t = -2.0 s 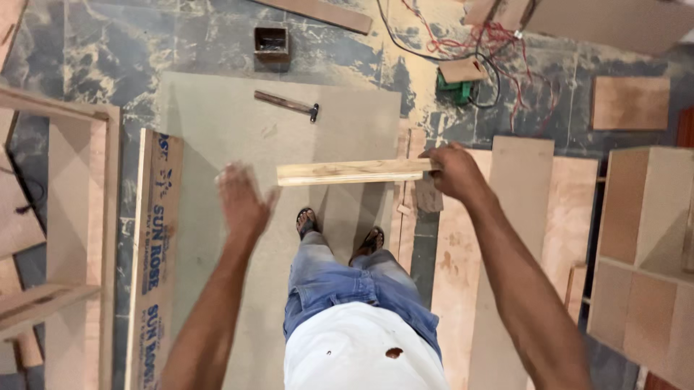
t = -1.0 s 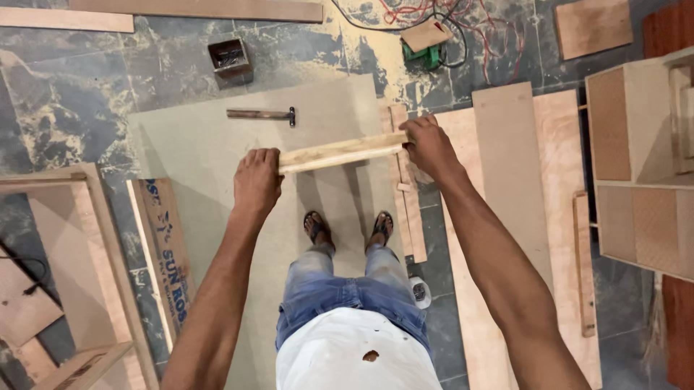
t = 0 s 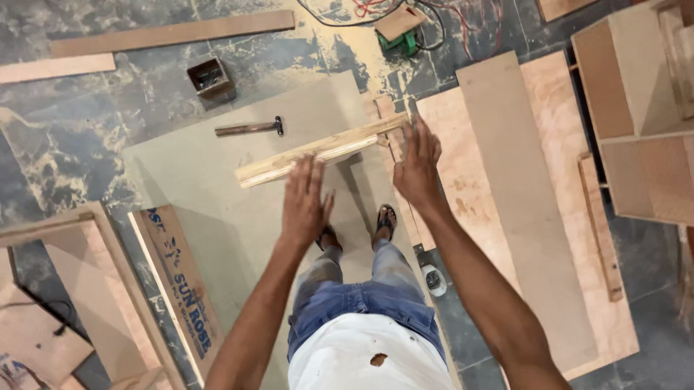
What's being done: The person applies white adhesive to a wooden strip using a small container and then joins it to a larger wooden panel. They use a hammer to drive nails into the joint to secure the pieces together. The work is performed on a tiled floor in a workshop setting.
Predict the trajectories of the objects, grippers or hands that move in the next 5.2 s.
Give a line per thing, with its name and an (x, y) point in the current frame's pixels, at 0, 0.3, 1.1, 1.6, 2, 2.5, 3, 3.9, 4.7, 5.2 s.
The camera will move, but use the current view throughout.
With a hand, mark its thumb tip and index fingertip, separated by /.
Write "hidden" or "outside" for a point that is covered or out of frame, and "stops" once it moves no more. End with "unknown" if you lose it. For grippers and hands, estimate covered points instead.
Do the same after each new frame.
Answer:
yellow tub of white glue: hidden hidden hidden (421, 159) (421, 159) (424, 157) (461, 180) (242, 202) (255, 182) (263, 171)
small brown square board: (420, 153) (420, 153) (421, 149) (438, 150) (452, 165) stops
left hand: (334, 190)/(320, 157) (363, 186)/(371, 178) (399, 166)/(402, 167) (408, 158)/(409, 156) (410, 153)/(413, 156) (411, 151)/(415, 156) (432, 177)/(436, 182) (218, 228)/(225, 228) (241, 207)/(246, 198) (248, 198)/(252, 194)
right hand: (403, 161)/(406, 121) (398, 205)/(409, 176) (415, 172)/(431, 151) (435, 159)/(440, 150) (467, 174)/(458, 167) (449, 175)/(460, 167) (468, 213)/(503, 173) (290, 242)/(286, 199) (260, 239)/(247, 176) (272, 227)/(265, 166)

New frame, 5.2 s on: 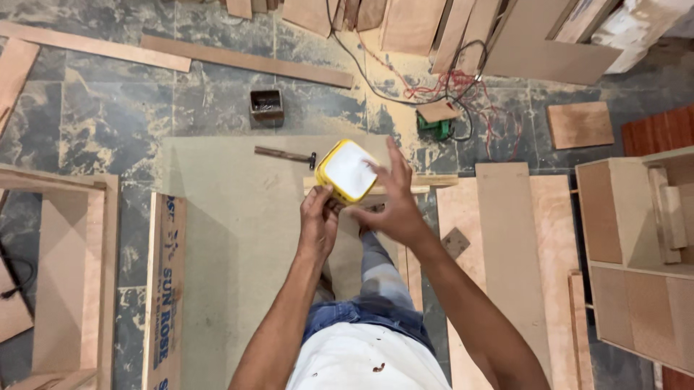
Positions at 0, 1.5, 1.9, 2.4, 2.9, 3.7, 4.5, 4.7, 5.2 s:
yellow tub of white glue: (347, 171) (341, 174) (341, 176) (348, 176) (368, 166) (367, 167) (366, 164) (359, 163) (339, 168)
left hand: (327, 189)/(330, 188) (315, 185)/(320, 185) (314, 187)/(320, 187) (322, 188)/(327, 184) (340, 175)/(347, 174) (339, 175)/(347, 172) (338, 172)/(346, 170) (331, 171)/(338, 170) (311, 177)/(319, 174)
right hand: (348, 215)/(364, 162) (393, 213)/(409, 175) (392, 213)/(409, 172) (409, 225)/(417, 184) (409, 222)/(416, 182) (426, 211)/(435, 173) (423, 211)/(436, 172) (404, 219)/(420, 179) (381, 215)/(394, 172)

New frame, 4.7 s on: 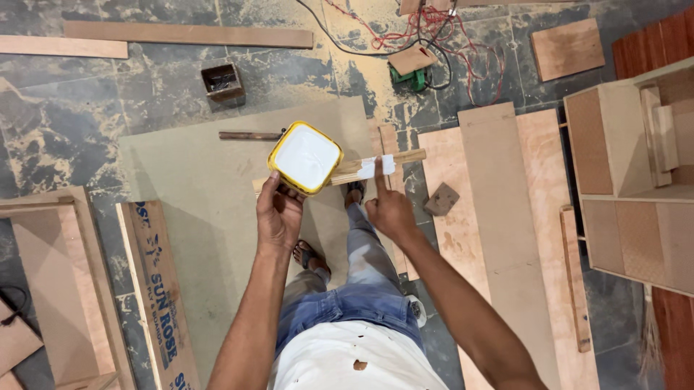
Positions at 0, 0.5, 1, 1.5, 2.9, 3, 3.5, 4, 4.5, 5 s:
yellow tub of white glue: (305, 158) (282, 168) (271, 173) (265, 175) (293, 165) (290, 165) (286, 165) (285, 164) (280, 172) (286, 168)
left hand: (273, 174)/(283, 170) (250, 185)/(262, 179) (239, 193)/(250, 187) (233, 194)/(243, 189) (257, 181)/(268, 177) (256, 182)/(268, 178) (252, 184)/(263, 179) (249, 183)/(260, 177) (247, 190)/(260, 183) (252, 189)/(263, 181)
right hand: (372, 204)/(383, 159) (346, 204)/(352, 156) (365, 204)/(379, 159) (337, 203)/(345, 155) (376, 204)/(379, 160) (373, 206)/(370, 164) (362, 206)/(371, 163) (334, 205)/(346, 158) (384, 199)/(398, 155) (360, 200)/(380, 157)

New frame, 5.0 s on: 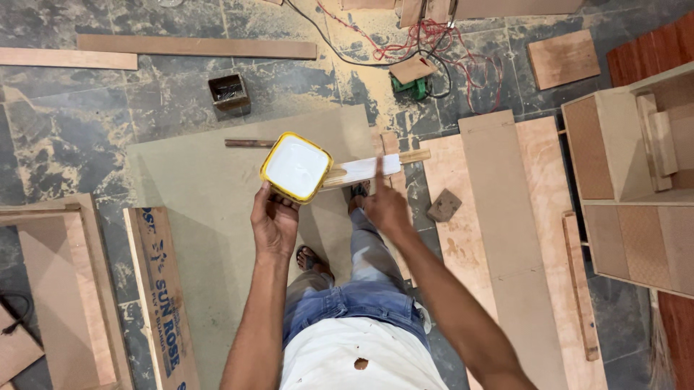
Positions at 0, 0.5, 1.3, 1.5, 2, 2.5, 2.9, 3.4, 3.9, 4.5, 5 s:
yellow tub of white glue: (296, 167) (295, 167) (284, 156) (270, 166) (243, 188) (233, 193) (216, 196) (202, 205) (204, 208) (192, 219) (189, 219)
left hand: (264, 186)/(274, 179) (272, 186)/(272, 188) (265, 179)/(272, 174) (240, 189)/(254, 184) (210, 216)/(227, 213) (201, 222)/(218, 215) (185, 229)/(201, 219) (172, 236)/(189, 225) (170, 240)/(195, 229) (160, 250)/(185, 236) (158, 253)/(183, 239)
right hand: (366, 201)/(385, 158) (338, 210)/(317, 159) (346, 215)/(322, 180) (343, 209)/(343, 173) (331, 219)/(337, 173) (322, 210)/(335, 161) (314, 227)/(300, 186) (309, 209)/(320, 163) (299, 217)/(313, 167) (287, 222)/(287, 177) (272, 219)/(280, 171)

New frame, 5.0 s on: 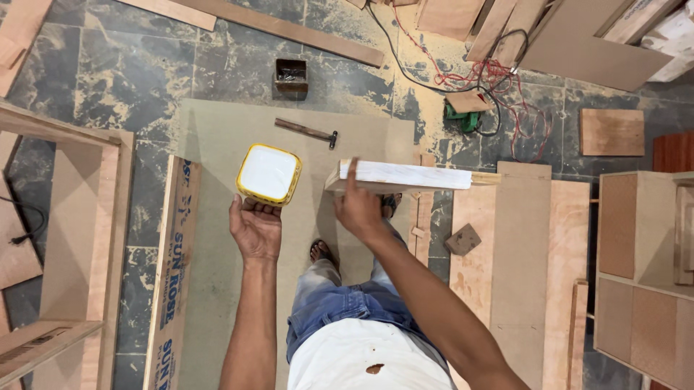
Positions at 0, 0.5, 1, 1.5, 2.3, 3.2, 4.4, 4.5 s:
yellow tub of white glue: (269, 174) (274, 173) (283, 177) (277, 177) (311, 164) (287, 176) (299, 160) (302, 160)
left hand: (234, 197)/(257, 191) (241, 195)/(263, 190) (248, 197)/(267, 193) (242, 199)/(260, 192) (275, 183)/(292, 175) (251, 197)/(268, 186) (263, 178)/(280, 169) (266, 177)/(283, 168)
right hand: (338, 197)/(360, 154) (394, 203)/(425, 166) (370, 217)/(381, 172) (340, 226)/(332, 189) (404, 212)/(435, 173) (348, 217)/(354, 171) (408, 201)/(443, 166) (398, 199)/(426, 159)

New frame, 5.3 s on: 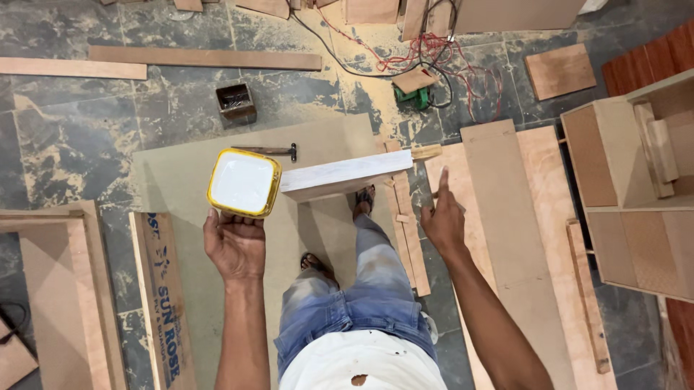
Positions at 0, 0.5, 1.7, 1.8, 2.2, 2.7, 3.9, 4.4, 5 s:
wooden panel with edge strip: (349, 177) (353, 173) (152, 232) (145, 217) (221, 197) (228, 213) (157, 325) hidden hidden
yellow tub of white glue: (244, 182) (213, 221) (134, 343) (103, 347) (94, 341) (193, 304) (141, 369) outside outside
left hand: (209, 211)/(229, 198) (184, 258)/(197, 236) (140, 382)/(143, 361) (112, 388)/(117, 366) (99, 379)/(103, 361) (193, 334)/(194, 317) outside/(171, 385) outside outside
right hand: (428, 207)/(450, 168) (428, 155)/(432, 114) (141, 208)/(104, 178) (153, 189)/(120, 160) (216, 180)/(202, 159) (181, 204)/(160, 183) (119, 338)/(98, 326) outside outside

